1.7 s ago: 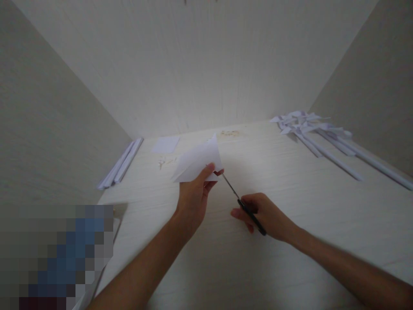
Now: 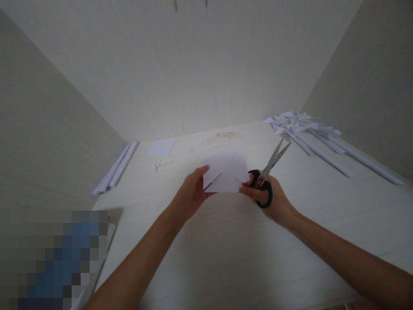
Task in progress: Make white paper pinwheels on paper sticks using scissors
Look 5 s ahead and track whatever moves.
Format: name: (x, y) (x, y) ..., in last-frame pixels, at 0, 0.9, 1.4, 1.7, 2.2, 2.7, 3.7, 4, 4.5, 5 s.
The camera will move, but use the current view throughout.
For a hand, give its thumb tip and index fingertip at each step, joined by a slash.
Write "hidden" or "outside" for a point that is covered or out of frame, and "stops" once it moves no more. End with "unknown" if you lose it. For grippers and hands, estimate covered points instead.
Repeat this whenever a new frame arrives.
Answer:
slit white paper square (pinwheel head): (225, 171) (215, 166) (221, 169) (221, 171) (186, 154) (192, 156) (183, 174) (179, 185) (184, 202) (183, 211)
black-handled scissors: (265, 175) (257, 185) (263, 182) (261, 181) (237, 204) (238, 205) (244, 165) (245, 159) (248, 160) (248, 160)
right hand: (239, 189)/(249, 185) (230, 199)/(241, 194) (234, 193)/(244, 191) (236, 188)/(245, 192) (224, 216)/(244, 221) (224, 215)/(244, 220) (249, 174)/(251, 172) (249, 162)/(252, 161) (233, 156)/(233, 151) (165, 166)/(165, 161)

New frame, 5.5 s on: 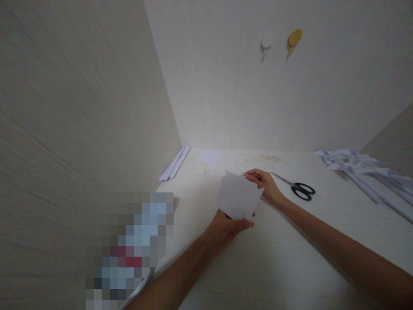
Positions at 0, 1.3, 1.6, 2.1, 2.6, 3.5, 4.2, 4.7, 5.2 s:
slit white paper square (pinwheel head): (239, 196) (267, 196) (267, 198) (266, 194) (265, 190) (264, 190) (266, 190) (262, 188) (266, 190)
small white-headed pin: (253, 177) (283, 206) (284, 207) (283, 207) (280, 214) (278, 215) (279, 215) (277, 215) (281, 214)
left hand: (255, 224)/(249, 207) (283, 225)/(283, 219) (280, 226)/(284, 220) (279, 215)/(277, 213) (275, 210)/(273, 209) (274, 212)/(276, 211) (276, 214)/(278, 214) (273, 211)/(274, 211) (273, 214)/(277, 212)
right hand: (246, 175)/(244, 177) (282, 206)/(283, 211) (282, 207)/(283, 211) (283, 208)/(283, 213) (281, 215)/(277, 219) (279, 216)/(281, 219) (278, 214)/(285, 219) (278, 219)/(280, 216) (280, 222)/(275, 208)

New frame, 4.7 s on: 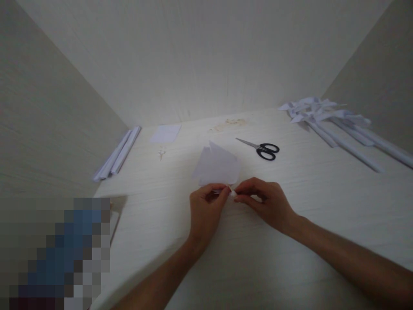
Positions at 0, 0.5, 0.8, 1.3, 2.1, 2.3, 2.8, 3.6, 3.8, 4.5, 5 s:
slit white paper square (pinwheel head): (216, 165) (219, 167) (225, 170) (230, 186) (232, 191) (232, 193) (233, 191) (230, 193) (228, 190) (228, 185) (230, 183)
small white-headed pin: (233, 193) (235, 193) (242, 189) (257, 185) (254, 193) (254, 194) (253, 195) (245, 194) (242, 194) hidden hidden
left hand: (229, 189)/(230, 189) (230, 192)/(234, 190) (235, 193)/(235, 184) (216, 204)/(222, 201) (227, 216)/(235, 218) (229, 219)/(235, 224) (229, 223)/(233, 228) (230, 202)/(227, 201) (226, 198)/(225, 197) (228, 197)/(224, 190) (230, 196)/(226, 188)
right hand: (235, 198)/(236, 194) (236, 201)/(228, 188) (240, 193)/(235, 188) (252, 193)/(255, 194) (250, 199)/(251, 202) (250, 201)/(250, 204) (251, 202)/(251, 205) (243, 201)/(234, 197) (244, 197)/(232, 191) (244, 195)/(233, 195) (247, 195)/(235, 194)

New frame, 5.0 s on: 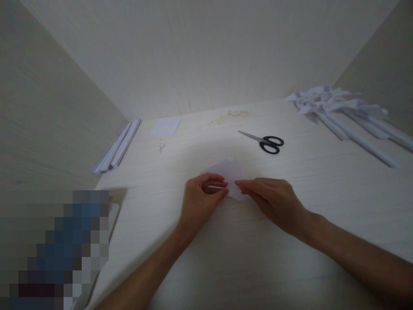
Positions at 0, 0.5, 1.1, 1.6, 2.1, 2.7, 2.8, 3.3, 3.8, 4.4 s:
slit white paper square (pinwheel head): (230, 177) (229, 172) (229, 177) (228, 176) (228, 179) (231, 187) (231, 190) stops
small white-headed pin: hidden hidden (239, 180) (238, 183) (236, 186) (245, 174) (248, 172) (250, 172) (248, 174) (248, 174)
left hand: (230, 190)/(226, 182) (230, 187)/(225, 180) (230, 183)/(223, 176) (234, 186)/(224, 173) (234, 187)/(223, 173) (220, 187)/(229, 181) (210, 196)/(226, 188) (230, 216)/(232, 212) (226, 214)/(228, 210) (219, 210)/(228, 214)
right hand: (247, 190)/(235, 188) (244, 194)/(232, 185) (241, 185)/(240, 172) (238, 180)/(236, 182) (234, 185)/(238, 185) (244, 175)/(247, 177) (248, 173)/(250, 175) (249, 172)/(252, 174) (248, 175)/(250, 177) (247, 176)/(249, 178)

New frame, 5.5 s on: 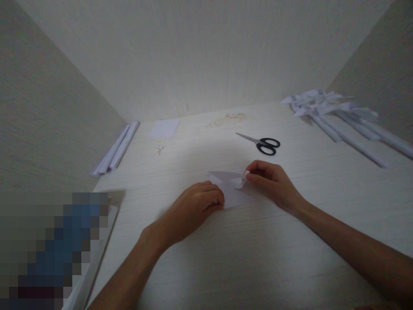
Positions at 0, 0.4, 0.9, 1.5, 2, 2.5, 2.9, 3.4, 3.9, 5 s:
slit white paper square (pinwheel head): (230, 189) (232, 191) (233, 188) (232, 189) (235, 188) (236, 188) (235, 186) (236, 183) (237, 186) (247, 201)
small white-headed pin: (246, 175) (244, 177) (246, 178) (244, 182) (242, 184) (240, 187) (237, 191) (236, 189) (249, 177) (251, 182)
left hand: (221, 204)/(222, 211) (227, 198)/(226, 200) (224, 198)/(225, 196) (226, 195)/(223, 196) (226, 193)/(231, 186) (230, 198)/(235, 190) (228, 198)/(237, 202) (232, 196)/(238, 194) (213, 193)/(224, 193) (232, 217)/(232, 222)
right hand: (244, 176)/(247, 177) (243, 179)/(245, 179) (243, 181)/(248, 179) (243, 184)/(244, 183) (241, 185)/(240, 184) (242, 188)/(239, 189) (242, 195)/(238, 200) (240, 190)/(235, 196) (250, 177)/(250, 178) (249, 181)/(249, 184)

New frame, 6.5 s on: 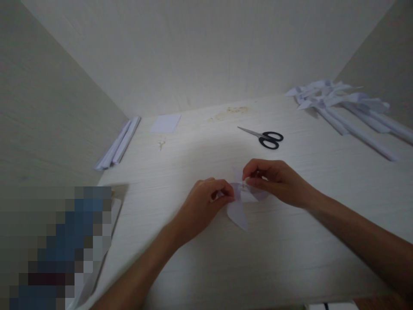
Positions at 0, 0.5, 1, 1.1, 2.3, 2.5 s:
slit white paper square (pinwheel head): (240, 196) (234, 181) (230, 181) (231, 181) (236, 185) (236, 187)
small white-headed pin: (245, 182) (243, 173) (245, 173) (245, 174) (244, 182) (244, 183)
left hand: (232, 197)/(233, 200) (228, 188)/(226, 176) (217, 183)/(222, 181) (218, 184)/(224, 182) (229, 193)/(233, 193) (229, 193)/(231, 193)
right hand: (246, 180)/(246, 183) (244, 173)/(245, 173) (246, 175)/(247, 173) (246, 175)/(247, 175) (247, 182)/(245, 184) (248, 181)/(245, 184)

